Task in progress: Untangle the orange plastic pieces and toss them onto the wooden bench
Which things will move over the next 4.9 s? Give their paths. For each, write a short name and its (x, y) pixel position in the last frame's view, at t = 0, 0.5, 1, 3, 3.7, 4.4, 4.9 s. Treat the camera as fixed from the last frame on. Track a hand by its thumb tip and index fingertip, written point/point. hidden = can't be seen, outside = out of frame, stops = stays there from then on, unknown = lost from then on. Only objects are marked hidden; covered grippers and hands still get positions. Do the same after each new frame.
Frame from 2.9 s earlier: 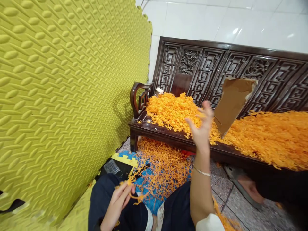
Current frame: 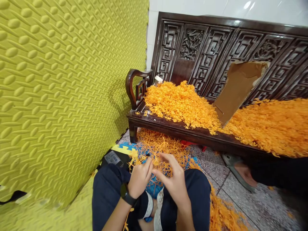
orange plastic branching stem: (147, 163) (169, 192) (130, 182) (93, 186) (123, 172) (151, 195) (104, 188)
left hand: (152, 164)/(155, 164) (162, 194)/(166, 204) (130, 182)/(131, 193) (82, 182)/(71, 190) (111, 162)/(108, 170) (142, 177)/(140, 189) (97, 185)/(89, 195)
right hand: (159, 167)/(161, 157) (192, 161)/(191, 157) unknown

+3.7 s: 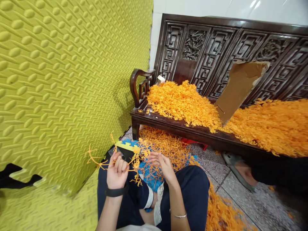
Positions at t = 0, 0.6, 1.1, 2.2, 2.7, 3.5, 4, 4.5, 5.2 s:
orange plastic branching stem: (126, 163) (152, 184) (109, 177) (123, 169) (165, 191) (114, 162) (121, 169) (131, 159) (135, 174)
left hand: (116, 154)/(113, 160) (144, 169)/(141, 178) (102, 175)/(96, 182) (115, 160)/(113, 168) (154, 174)/(152, 182) (110, 157)/(107, 164) (121, 153)/(120, 158) (125, 154)/(123, 158) (138, 173)/(135, 169)
right hand: (158, 153)/(149, 155) (206, 157)/(208, 159) (190, 119)/(192, 116) (151, 155)/(152, 157) (236, 167)/(235, 168) (162, 136)/(162, 133) (148, 166)/(145, 154) (153, 160)/(152, 161) unknown

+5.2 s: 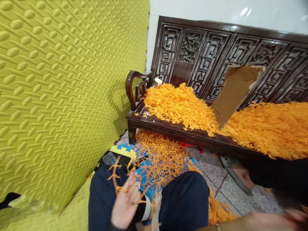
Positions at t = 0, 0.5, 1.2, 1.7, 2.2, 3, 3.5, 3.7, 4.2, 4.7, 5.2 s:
orange plastic branching stem: (131, 186) (110, 192) (129, 149) (129, 136) (124, 95) (136, 104) (133, 110) (119, 101) (120, 101) (137, 111) (146, 115)
left hand: (134, 184)/(130, 181) (105, 174)/(97, 186) (116, 141)/(120, 147) (109, 119)/(114, 126) (86, 69)/(100, 82) (102, 70)/(118, 93) (112, 80)/(124, 102) (75, 70)/(96, 90) (62, 57)/(93, 85) (110, 84)/(116, 98) (125, 92)/(125, 102)

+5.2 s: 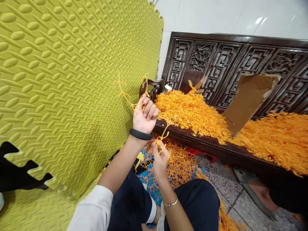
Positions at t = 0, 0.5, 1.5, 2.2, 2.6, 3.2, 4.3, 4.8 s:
orange plastic branching stem: (159, 117) (158, 111) (147, 94) (164, 124) (164, 128) (152, 165) (138, 161) (138, 161)
leafy orange plastic sprig: hidden hidden hidden hidden hidden hidden (228, 229) outside
left hand: (142, 96)/(144, 104) (135, 90)/(138, 97) (129, 81)/(132, 88) (147, 102)/(149, 108) (147, 107)/(149, 113) (154, 165)/(155, 166) (144, 170)/(147, 168) (147, 170)/(148, 164)
right hand: (152, 143)/(147, 142) (147, 167)/(150, 156) (142, 195)/(138, 199) (162, 155)/(161, 156) (169, 149)/(165, 147) (160, 192)/(159, 188) (238, 213)/(241, 212) outside

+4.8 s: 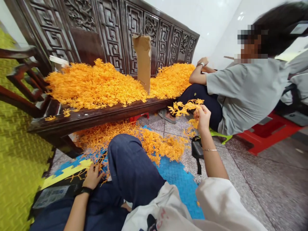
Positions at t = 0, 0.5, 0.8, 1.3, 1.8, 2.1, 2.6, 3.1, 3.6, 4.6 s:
leafy orange plastic sprig: (192, 112) (254, 82) (232, 67) (136, 142) (112, 160) (88, 159) (103, 156) (99, 175) (88, 171) (92, 180)
left hand: (102, 170)/(100, 165) (104, 167)/(99, 160) (101, 170)/(95, 159) (104, 147)/(116, 143) (95, 141)/(103, 142) (96, 143)/(105, 146) (111, 152)/(119, 155) (103, 165)/(112, 170) (92, 154)/(101, 159) (96, 165)/(105, 174)
right hand: (196, 106)/(196, 110) (260, 82)/(244, 75) (241, 55)/(225, 67) (126, 128)/(129, 143) (99, 161)/(105, 174) (109, 152)/(102, 143) (115, 137)/(119, 140) (126, 78)/(134, 71) (103, 134)/(96, 137) unknown

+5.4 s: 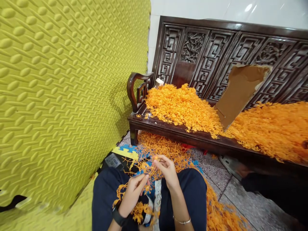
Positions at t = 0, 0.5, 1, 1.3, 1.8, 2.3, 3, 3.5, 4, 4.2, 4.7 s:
leafy orange plastic sprig: (142, 189) (147, 201) (137, 191) (135, 191) (136, 194) (128, 202) (127, 199) (140, 204) (141, 207) (143, 196) (150, 184)
left hand: (148, 176)/(148, 187) (164, 198)/(162, 219) (148, 175)/(148, 187) (148, 172)/(147, 183) (152, 179)/(150, 194) (140, 184)/(137, 197) (146, 177)/(140, 191) (162, 186)/(160, 203) (143, 176)/(146, 189) (144, 167)/(150, 171) (146, 162)/(150, 161)
right hand: (156, 160)/(154, 159) (252, 174)/(259, 181) (164, 145)/(163, 141) (154, 163)/(149, 160) (160, 164)/(159, 166) (237, 135)/(238, 125) (146, 170)/(145, 171) (174, 162)/(173, 164) (192, 131)/(205, 121) (163, 145)/(166, 138) (156, 165)/(153, 159)

